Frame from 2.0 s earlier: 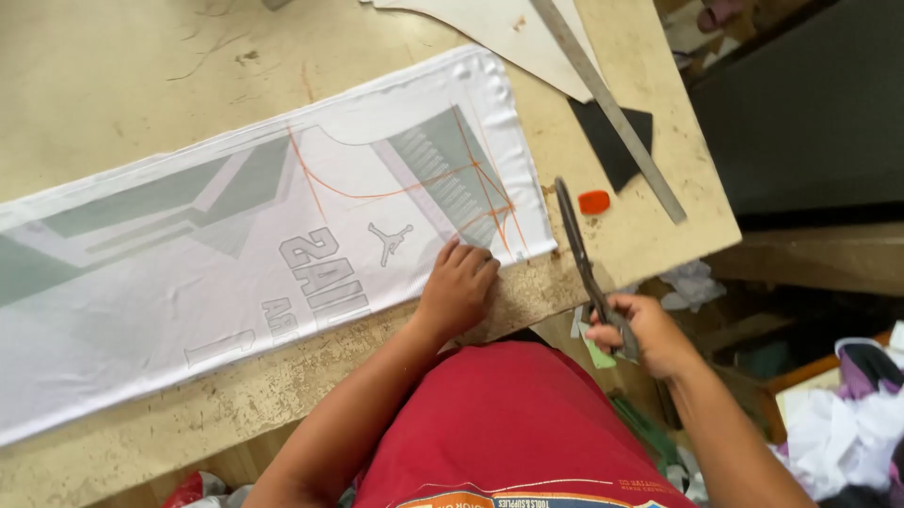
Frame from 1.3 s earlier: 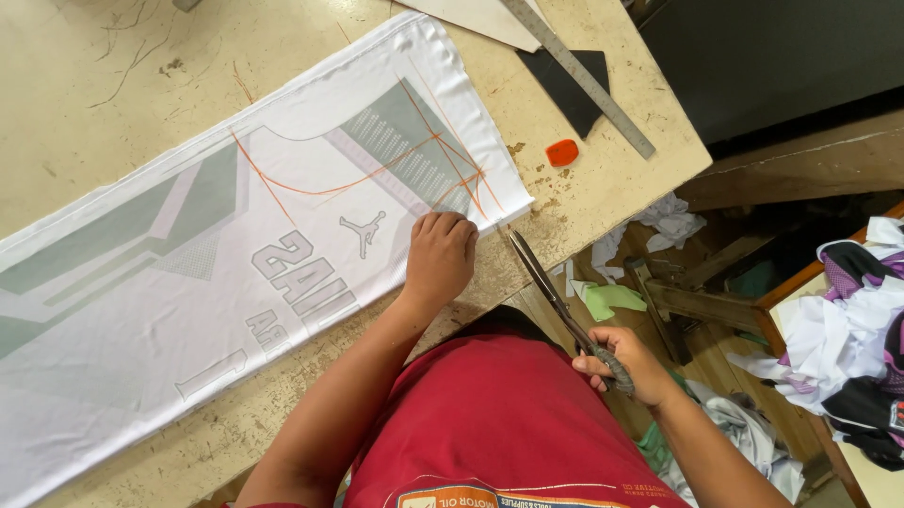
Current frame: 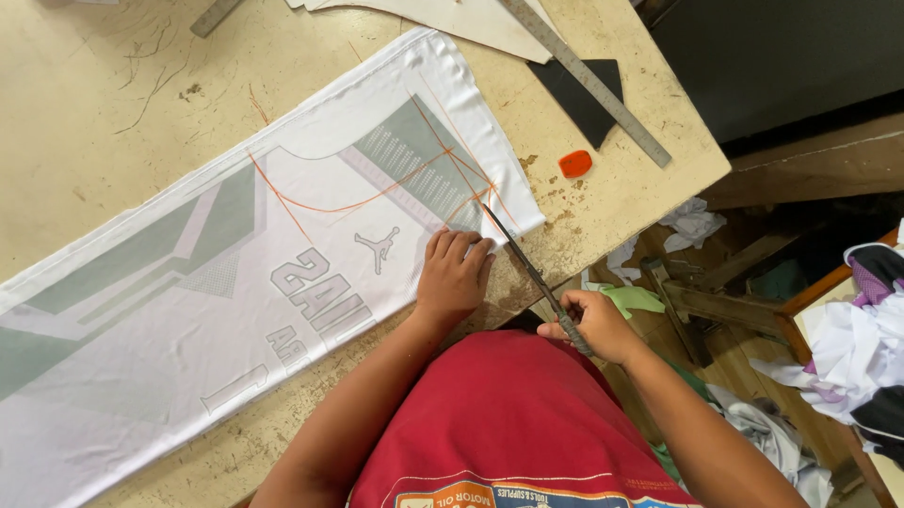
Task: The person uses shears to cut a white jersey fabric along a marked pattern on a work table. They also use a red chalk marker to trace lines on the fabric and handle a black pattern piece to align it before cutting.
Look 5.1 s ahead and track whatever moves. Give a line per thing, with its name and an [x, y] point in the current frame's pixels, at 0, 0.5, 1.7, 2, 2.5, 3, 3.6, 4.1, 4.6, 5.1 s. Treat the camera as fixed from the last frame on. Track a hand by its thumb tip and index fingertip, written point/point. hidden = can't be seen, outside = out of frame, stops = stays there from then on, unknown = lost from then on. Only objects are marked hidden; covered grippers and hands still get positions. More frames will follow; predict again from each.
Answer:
large black metal shears: [542, 286] [537, 281] [504, 288] [493, 264] [492, 268] [546, 235] [527, 208] [526, 205] [515, 190] [516, 117]
left hand: [492, 254]/[489, 240] [491, 253]/[489, 242] [480, 271]/[483, 247] [477, 273]/[484, 248] [468, 270]/[479, 255] [479, 277]/[478, 258] [503, 267]/[487, 254] [501, 267]/[488, 256] [500, 266]/[486, 255] [517, 254]/[487, 238]
right hand: [541, 332]/[559, 322] [543, 334]/[565, 325] [481, 337]/[507, 343] [483, 312]/[494, 314] [463, 298]/[484, 309] [556, 284]/[570, 277] [536, 256]/[559, 247] [536, 251]/[559, 244] [530, 237]/[549, 224] [562, 132]/[558, 113]

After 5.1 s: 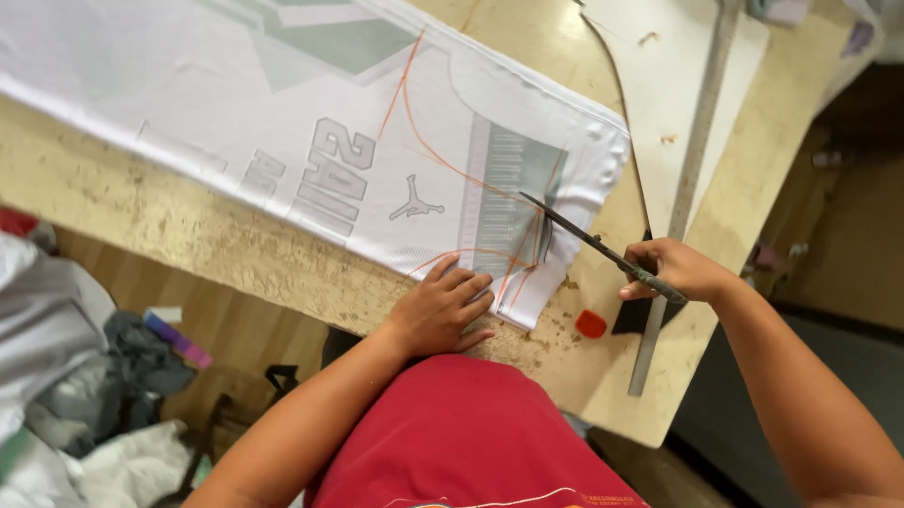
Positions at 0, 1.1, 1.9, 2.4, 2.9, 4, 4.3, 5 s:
large black metal shears: [605, 250] [567, 221] [507, 202] [499, 205] [458, 188] [397, 137] [383, 118] [389, 81]
left hand: [495, 329]/[492, 294] [499, 320]/[497, 294] [497, 320]/[498, 293] [478, 298]/[474, 279] [263, 175]/[245, 154] [245, 191]/[235, 149] [242, 190]/[233, 147] [237, 188]/[230, 149]
right hand: [619, 297]/[630, 282] [591, 270]/[612, 248] [528, 250]/[546, 240] [529, 256]/[535, 252] [449, 243]/[488, 240] [357, 183]/[388, 213] [332, 157]/[371, 195] [349, 107]/[374, 142]

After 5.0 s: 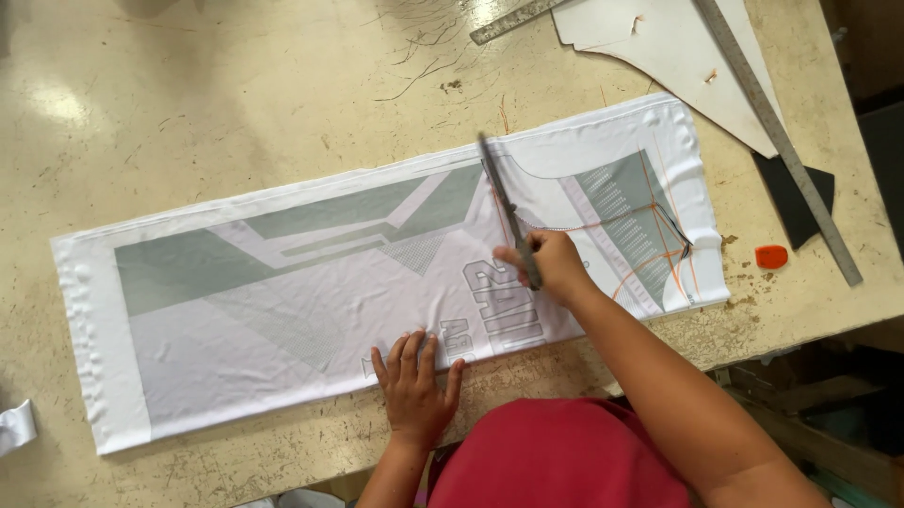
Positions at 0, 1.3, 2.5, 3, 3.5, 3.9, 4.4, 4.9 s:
large black metal shears: [510, 214] [774, 280] [766, 259] [776, 263] [743, 213] stops
white fabric offcut: hidden [578, 138] [778, 159] outside hidden hidden hidden hidden
left hand: [461, 363]/[436, 340] [565, 148]/[562, 150] [783, 182]/[756, 171] [708, 300]/[710, 268] [656, 278]/[621, 229] [655, 281]/[621, 230] [654, 281]/[620, 229] [632, 275]/[590, 226]
right hand: [492, 251]/[526, 261] [739, 314]/[750, 322] [734, 301]/[747, 305] [748, 297]/[764, 308] [744, 272]/[755, 250] [679, 249]/[687, 243] [648, 292]/[661, 233] [650, 293]/[673, 232]

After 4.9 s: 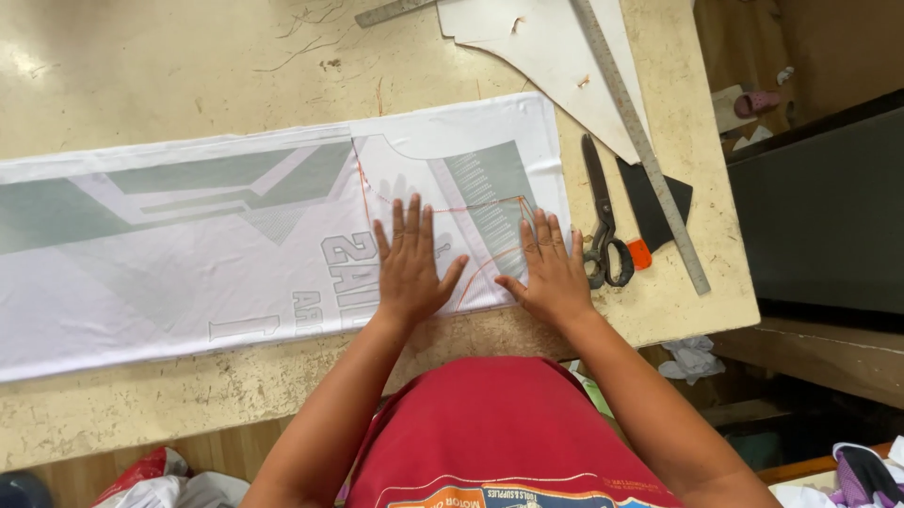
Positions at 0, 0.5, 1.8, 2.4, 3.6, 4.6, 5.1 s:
red tailor's chalk: [640, 255] [640, 255] [638, 261] [499, 289] [376, 192] [338, 142] [337, 150]
left hand: [469, 258]/[429, 206] [460, 267]/[426, 218] [383, 185]/[348, 146] [370, 182]/[348, 153] [447, 245]/[420, 218] [443, 241]/[418, 218] [439, 240]/[416, 217]
right hand: [495, 280]/[524, 224] [504, 263]/[538, 215] [637, 272]/[641, 241] [498, 304]/[491, 281] [398, 200]/[383, 189] [358, 146]/[357, 135] [358, 154]/[357, 143]

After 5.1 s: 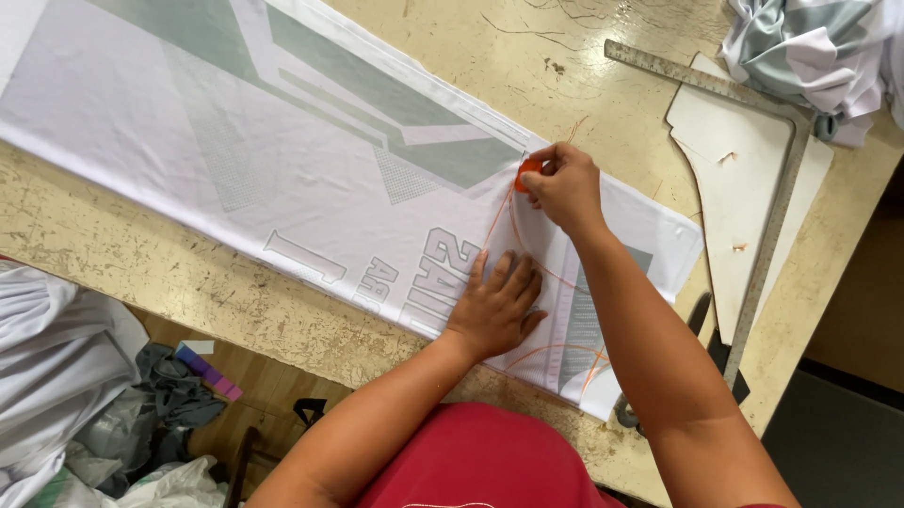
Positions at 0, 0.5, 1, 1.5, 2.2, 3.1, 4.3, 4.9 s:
red tailor's chalk: [528, 174] [563, 205] [538, 249] [646, 307] [614, 390] [592, 438] [591, 442] [585, 412]
left hand: [547, 313]/[538, 274] [548, 313]/[539, 274] [550, 317]/[542, 275] [547, 317]/[541, 276] [587, 369]/[599, 356] [558, 394]/[558, 389] [584, 375]/[591, 359] [582, 357]/[599, 328]
right hand: [528, 177]/[532, 165] [570, 218]/[561, 188] [544, 256]/[542, 243] [648, 318]/[645, 304] [607, 399]/[628, 383] [593, 443]/[592, 416] [595, 453]/[590, 419] [574, 399]/[573, 401]

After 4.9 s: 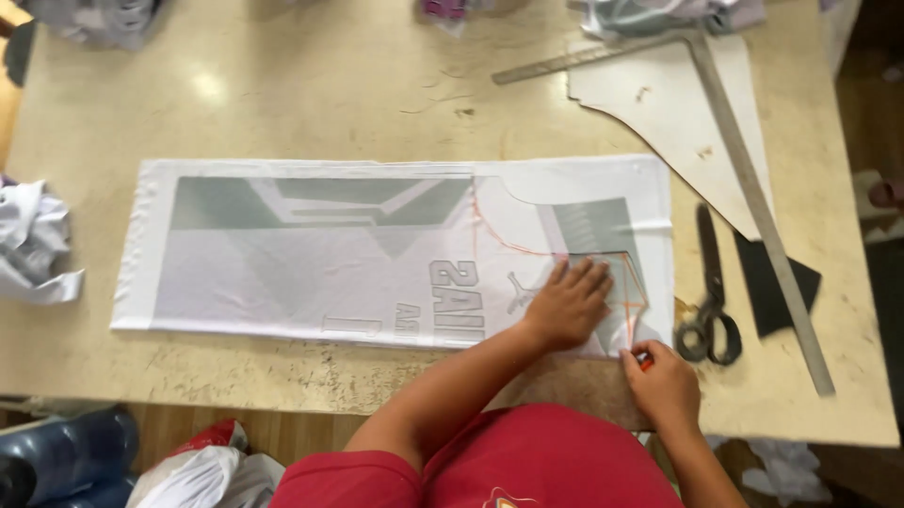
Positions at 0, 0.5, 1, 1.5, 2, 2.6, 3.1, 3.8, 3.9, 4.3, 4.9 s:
red tailor's chalk: [644, 361] [655, 362] [649, 359] [655, 360] [652, 358] [679, 375] [681, 381] [684, 390] [667, 385] [653, 328] [647, 324]
left hand: [608, 310]/[612, 278] [610, 309]/[611, 274] [613, 315]/[611, 277] [615, 316]/[611, 274] [618, 323]/[611, 274] [622, 350]/[620, 285] [624, 357]/[620, 285] [627, 357]/[627, 292] [631, 358]/[633, 301] [626, 383]/[629, 332] [625, 375]/[629, 328]
right hand: [624, 353]/[630, 357] [624, 353]/[640, 357] [624, 356]/[639, 352] [627, 357]/[638, 353] [626, 357]/[640, 356] [657, 361]/[666, 340] [630, 383]/[646, 354] [651, 368]/[665, 359] [659, 369]/[657, 343] [650, 325]/[657, 309] [651, 324]/[651, 309]

